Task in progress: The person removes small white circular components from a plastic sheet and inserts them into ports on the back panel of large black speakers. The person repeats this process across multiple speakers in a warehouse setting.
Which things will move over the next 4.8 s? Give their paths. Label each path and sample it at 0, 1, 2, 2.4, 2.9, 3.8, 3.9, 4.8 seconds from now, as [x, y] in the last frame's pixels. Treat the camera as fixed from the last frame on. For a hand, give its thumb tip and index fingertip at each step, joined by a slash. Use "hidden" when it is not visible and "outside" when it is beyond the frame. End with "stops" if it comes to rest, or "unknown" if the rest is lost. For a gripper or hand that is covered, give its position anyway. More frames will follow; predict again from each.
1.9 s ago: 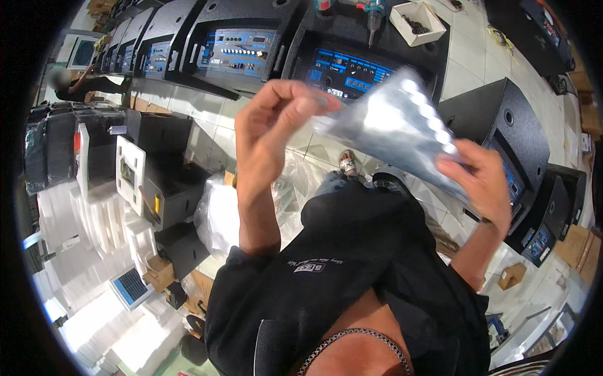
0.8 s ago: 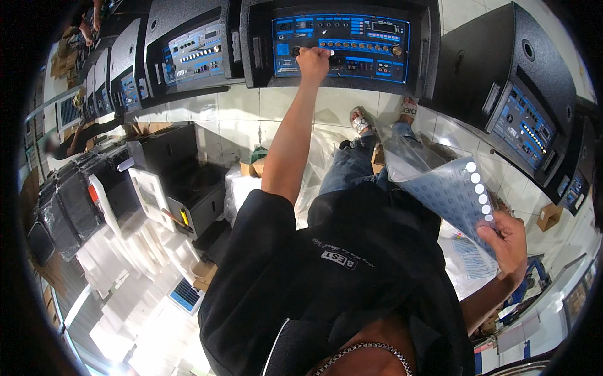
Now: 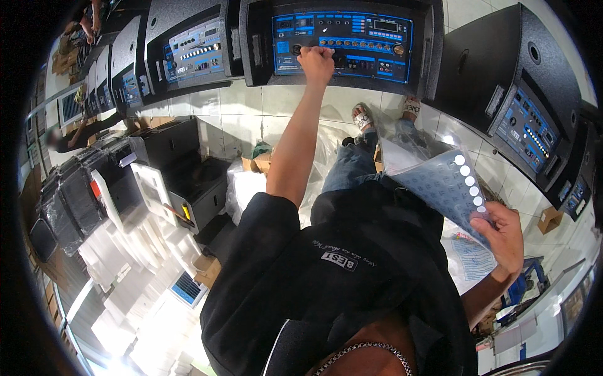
clear plastic sticker sheet: [440, 188] [426, 178] [217, 176] [153, 177] [127, 153] [112, 135] [111, 139] [105, 130]
small white round sticker: [481, 210] [469, 199] [226, 165] hidden hidden hidden hidden hidden
small white round sticker: [478, 201] [465, 191] [216, 166] hidden hidden hidden hidden hidden
left hand: [330, 51]/[329, 53] [330, 50]/[319, 49] [204, 174]/[190, 164] [183, 174]/[161, 175] [141, 147]/[131, 147] [121, 137]/[114, 137] [118, 143]/[112, 143] [115, 143]/[110, 142]
right hand: [474, 224]/[473, 211] [462, 214]/[464, 204] [250, 181]/[250, 161] [192, 172]/[189, 156] [144, 145]/[144, 141] [120, 136]/[120, 130] [119, 143]/[119, 137] [118, 146]/[116, 136]

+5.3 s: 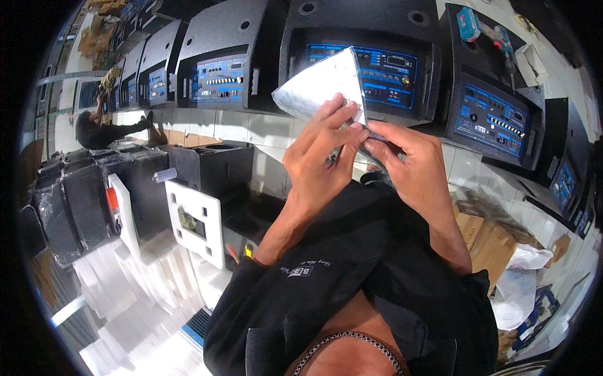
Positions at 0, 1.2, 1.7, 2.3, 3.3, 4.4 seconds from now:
clear plastic sticker sheet: [325, 87] [332, 82] [339, 84] [342, 95] [340, 85] [345, 86]

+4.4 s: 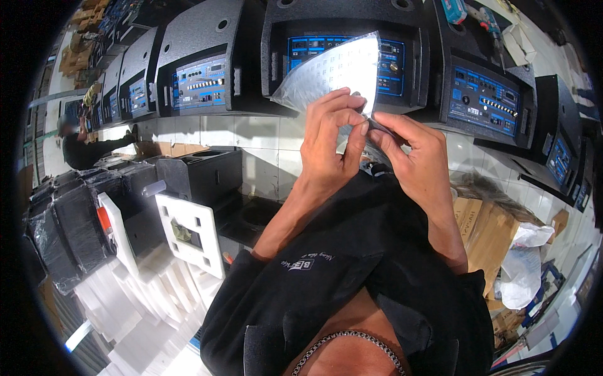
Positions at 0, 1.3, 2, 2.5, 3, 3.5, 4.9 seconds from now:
clear plastic sticker sheet: [336, 73] [325, 69] [322, 63] [325, 67] [324, 67] [317, 67] [337, 94]
left hand: [363, 124]/[358, 118] [366, 129]/[360, 123] [374, 141]/[366, 138] [383, 151]/[366, 148] [375, 143]/[359, 138] [356, 123]/[350, 116] [358, 137]/[362, 129]
right hand: [381, 134]/[375, 116] [376, 136]/[374, 121] [379, 143]/[376, 134] [373, 146]/[375, 135] [372, 143]/[372, 134] [363, 143]/[367, 124] [380, 142]/[376, 132]

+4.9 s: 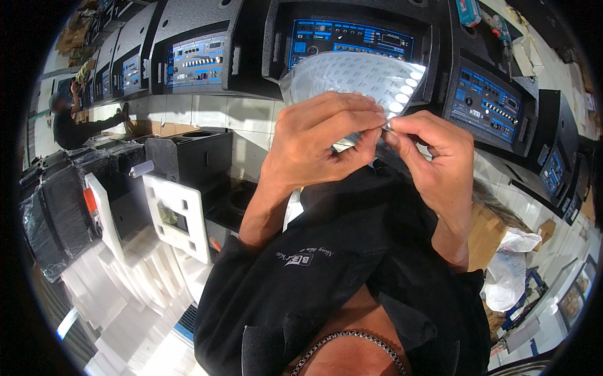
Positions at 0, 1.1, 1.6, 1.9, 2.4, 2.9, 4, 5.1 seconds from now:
clear plastic sticker sheet: [353, 79] [358, 72] [355, 66] [349, 63] [355, 70] [360, 76] [355, 77] [345, 81]
left hand: [371, 127]/[378, 119] [364, 127]/[370, 116] [364, 130]/[369, 120] [366, 124]/[368, 116] [368, 125]/[367, 117] [369, 127]/[365, 120] [364, 127]/[364, 117] [360, 128]/[374, 127]
right hand: [394, 134]/[391, 123] [394, 135]/[386, 122] [394, 136]/[385, 125] [387, 136]/[387, 121] [383, 132]/[382, 123] [382, 134]/[381, 123] [386, 137]/[384, 126] [395, 135]/[385, 128]

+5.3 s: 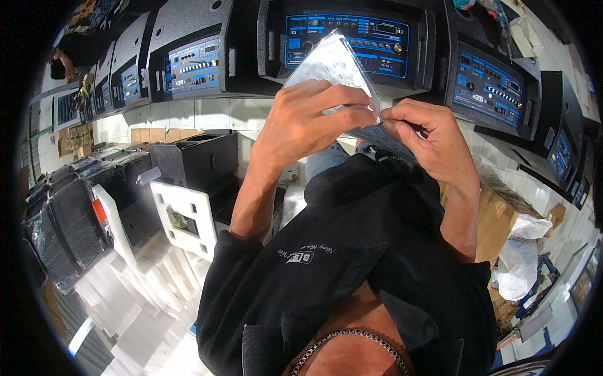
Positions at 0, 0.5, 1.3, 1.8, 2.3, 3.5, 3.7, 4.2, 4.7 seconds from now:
clear plastic sticker sheet: [337, 73] [352, 84] [380, 147] [376, 147] [372, 149] [370, 146] [370, 146] [372, 145] [357, 128]
small white round sticker: [378, 119] [354, 77] [336, 50] [337, 51] [336, 53] hidden hidden hidden [344, 46]
small white round sticker: hidden hidden [382, 154] [382, 155] [380, 156] [378, 155] [378, 154] [378, 154] [370, 130]
left hand: [354, 118]/[368, 118] [356, 111]/[359, 103] [334, 45]/[332, 44] [329, 49]/[335, 47] [333, 47]/[335, 48] [338, 50]/[337, 48] [338, 50]/[336, 46] [338, 51]/[329, 38] [342, 56]/[336, 52]
right hand: [393, 125]/[382, 118] [400, 119]/[395, 110] [400, 160]/[397, 155] [398, 161]/[395, 157] [396, 162]/[394, 157] [395, 159]/[392, 155] [395, 159]/[391, 155] [396, 159]/[392, 154] [389, 134]/[384, 131]

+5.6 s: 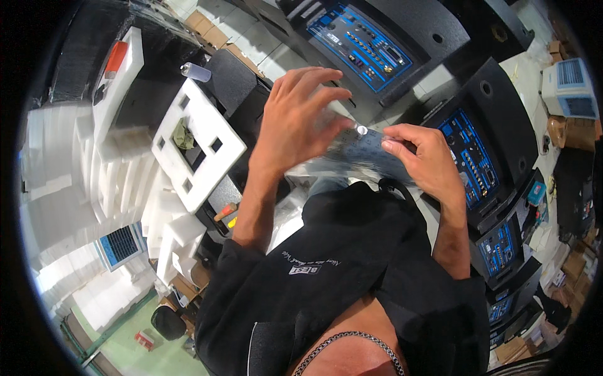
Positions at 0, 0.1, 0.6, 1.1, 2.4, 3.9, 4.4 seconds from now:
clear plastic sticker sheet: [351, 150] [345, 137] [249, 89] [254, 35] outside [323, 83] [322, 85]
small white round sticker: [362, 130] [344, 115] hidden hidden hidden [348, 53] [349, 51]
left hand: [349, 122]/[344, 106] [339, 120]/[333, 106] [303, 99]/[293, 85] [300, 50]/[295, 39] [301, 7]/outside [348, 50]/[345, 51] [348, 49]/[344, 48]
right hand: [389, 144]/[386, 132] [371, 131]/[368, 119] [317, 101]/[312, 93] [313, 50]/[307, 43] [309, 7]/[311, 4] [320, 98]/[320, 95] [321, 99]/[321, 96]

